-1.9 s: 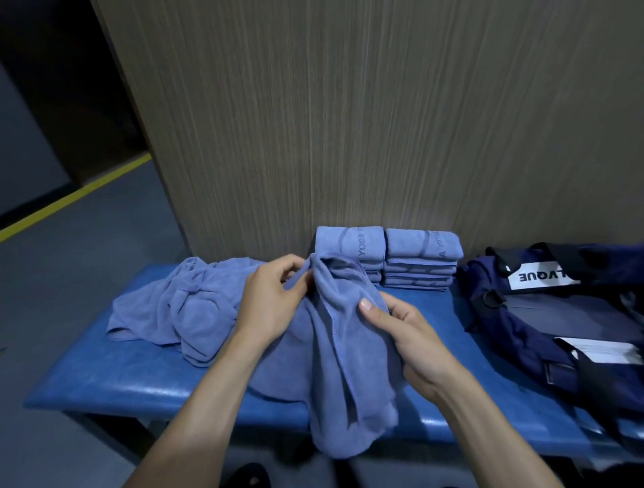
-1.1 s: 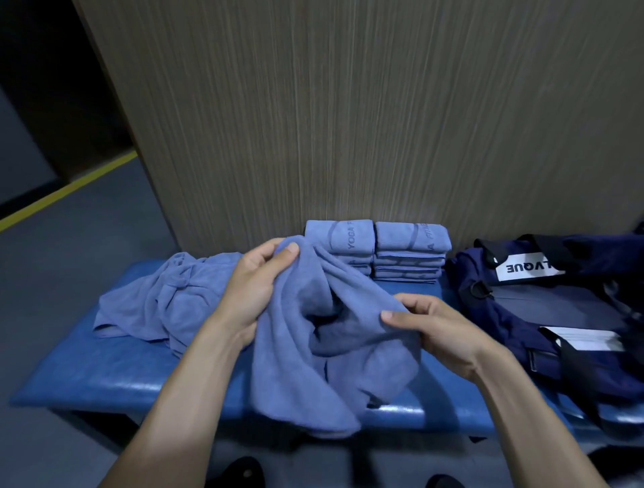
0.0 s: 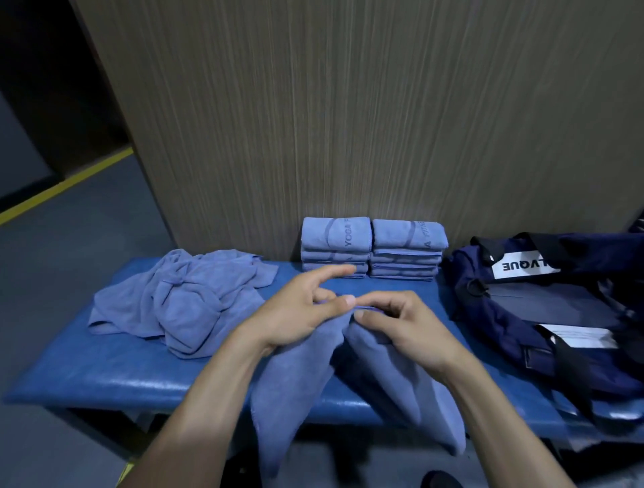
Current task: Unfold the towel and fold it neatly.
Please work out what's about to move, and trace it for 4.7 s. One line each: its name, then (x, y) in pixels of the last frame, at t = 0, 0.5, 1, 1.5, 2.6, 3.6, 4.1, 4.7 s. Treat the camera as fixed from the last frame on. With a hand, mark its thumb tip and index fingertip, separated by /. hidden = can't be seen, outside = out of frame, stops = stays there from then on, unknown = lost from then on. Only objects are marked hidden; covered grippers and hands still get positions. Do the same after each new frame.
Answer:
blue Yoga Fitness towel: (347, 347) (329, 347) (337, 363) (346, 356) (340, 369) (340, 371) (360, 354) (387, 328)
left hand: (352, 298)/(359, 276) (293, 259)/(292, 267) (343, 288)/(341, 265) (344, 279)/(347, 253) (345, 280)/(354, 276) (351, 289)/(359, 286) (342, 310)/(346, 305) (313, 303)/(307, 297)
right hand: (358, 315)/(343, 310) (385, 299)/(404, 316) (341, 311)/(345, 308) (366, 286)/(370, 257) (353, 297)/(360, 293) (363, 289)/(357, 281) (393, 242)/(392, 242) (434, 200)/(433, 205)

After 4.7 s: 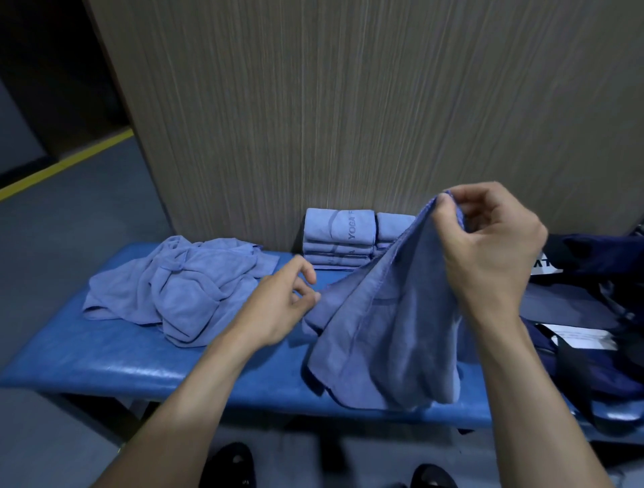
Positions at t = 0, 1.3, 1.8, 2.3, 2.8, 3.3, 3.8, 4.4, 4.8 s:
blue Yoga Fitness towel: (394, 322) (393, 346) (393, 347) (385, 331) (380, 304) (374, 306) (371, 302) (368, 287) (349, 342)
left hand: (316, 294)/(311, 288) (318, 345)/(314, 344) (330, 345)/(317, 365) (300, 298)/(292, 315) (281, 277)/(289, 275) (275, 272)/(279, 267) (270, 270)/(272, 247) (260, 248)/(266, 243) (252, 227)/(255, 219)
right hand: (449, 192)/(447, 197) (457, 252)/(452, 256) (450, 251)/(447, 256) (465, 246)/(461, 249) (487, 211)/(483, 211) (483, 218)/(481, 218) (487, 219)/(482, 220) (519, 205)/(515, 211) (480, 246)/(475, 253)

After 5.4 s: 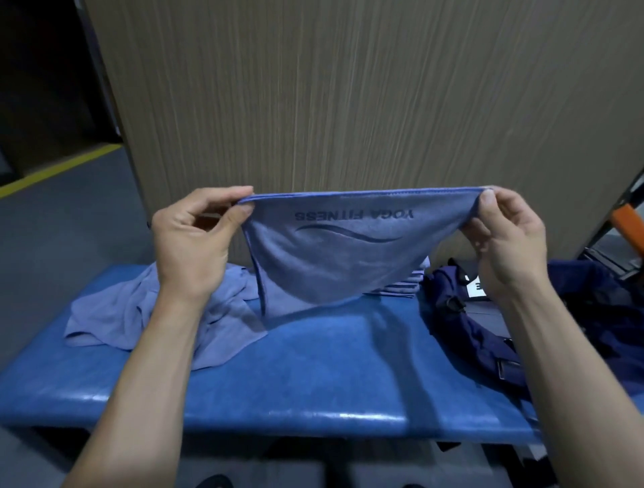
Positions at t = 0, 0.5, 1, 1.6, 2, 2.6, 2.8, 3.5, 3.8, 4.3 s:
blue Yoga Fitness towel: (342, 247) (353, 382) (348, 382) (345, 371) (349, 348) (365, 327) (356, 316) (351, 390) (349, 390) (343, 362)
left hand: (248, 202)/(247, 188) (254, 417)/(264, 402) (274, 366)/(271, 360) (268, 344)/(274, 345) (289, 306)/(290, 303) (244, 200)/(260, 208) (247, 211)/(258, 214) (252, 430)/(250, 427) (257, 397)/(254, 404) (270, 322)/(275, 327)
right hand: (483, 192)/(477, 195) (458, 349)/(453, 355) (424, 348)/(428, 359) (413, 326)/(414, 335) (418, 308)/(416, 315) (507, 206)/(508, 218) (477, 214)/(478, 223) (467, 418)/(464, 409) (443, 393)/(451, 398) (413, 328)/(414, 336)

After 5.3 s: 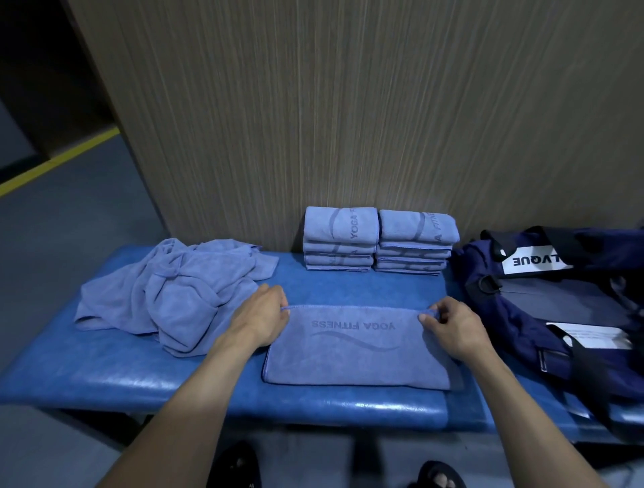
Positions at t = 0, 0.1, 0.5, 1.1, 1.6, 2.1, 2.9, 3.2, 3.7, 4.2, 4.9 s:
blue Yoga Fitness towel: (357, 347) (358, 347) (361, 355) (365, 344) (363, 344) (351, 345) (355, 319) (339, 307) (347, 299) (350, 275) (350, 391)
left hand: (283, 307)/(281, 309) (283, 307)/(280, 309) (293, 336)/(294, 335) (287, 300)/(283, 307) (289, 294)/(285, 296) (319, 288)/(320, 284) (309, 289)/(299, 284) (285, 233)/(293, 238) (300, 188)/(298, 189) (298, 259)/(301, 252) (316, 402)/(316, 404)
right hand: (421, 316)/(432, 319) (423, 315)/(434, 319) (428, 315)/(425, 313) (436, 295)/(431, 316) (438, 314)/(430, 316) (371, 295)/(374, 273) (362, 252)/(363, 258) (395, 226)/(388, 235) (419, 194)/(414, 209) (420, 250)/(415, 259) (410, 448)/(405, 438)

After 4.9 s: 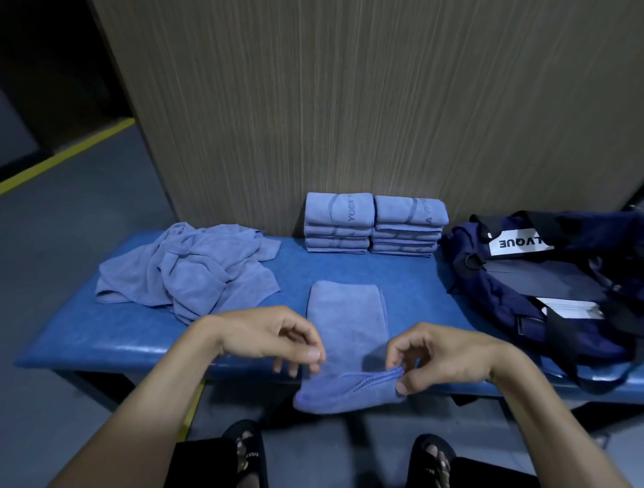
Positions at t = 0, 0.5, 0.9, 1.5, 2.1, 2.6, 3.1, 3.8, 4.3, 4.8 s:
blue Yoga Fitness towel: (347, 347) (344, 360) (349, 352) (347, 359) (349, 313) (354, 333) (355, 336) (356, 327) (354, 318) (357, 319)
left hand: (317, 355)/(317, 359) (366, 287)/(365, 277) (388, 282)/(377, 283) (379, 298)/(356, 299) (362, 239)/(355, 241) (374, 289)/(370, 265) (361, 289)/(368, 279) (328, 385)/(341, 360) (322, 344)/(321, 359) (323, 323)/(310, 345)
right hand: (399, 392)/(395, 384) (389, 400)/(383, 389) (395, 404)/(387, 394) (398, 404)/(393, 395) (401, 362)/(394, 353) (411, 398)/(401, 387) (411, 406)/(406, 397) (404, 377)/(417, 373) (394, 352)/(407, 352) (389, 331)/(396, 332)

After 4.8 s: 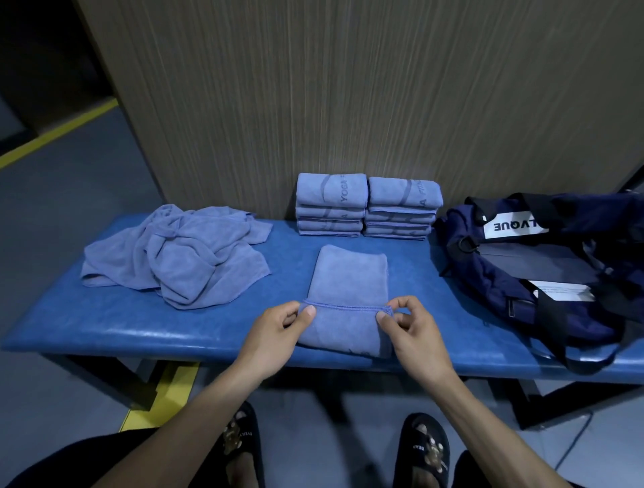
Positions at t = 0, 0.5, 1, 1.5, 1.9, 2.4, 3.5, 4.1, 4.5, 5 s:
left hand: (313, 305)/(300, 327) (317, 300)/(293, 320) (312, 307)/(293, 324) (313, 314)/(322, 316) (318, 351)/(321, 314) (326, 340)/(316, 326) (315, 300)/(298, 314) (337, 340)/(327, 297) (322, 338)/(325, 302) (309, 319)/(313, 315)
right hand: (380, 313)/(387, 315) (384, 314)/(384, 315) (383, 317)/(384, 325) (378, 330)/(369, 328) (371, 368)/(368, 330) (389, 336)/(380, 326) (383, 309)/(380, 301) (358, 345)/(356, 308) (381, 347)/(362, 310) (390, 329)/(378, 310)

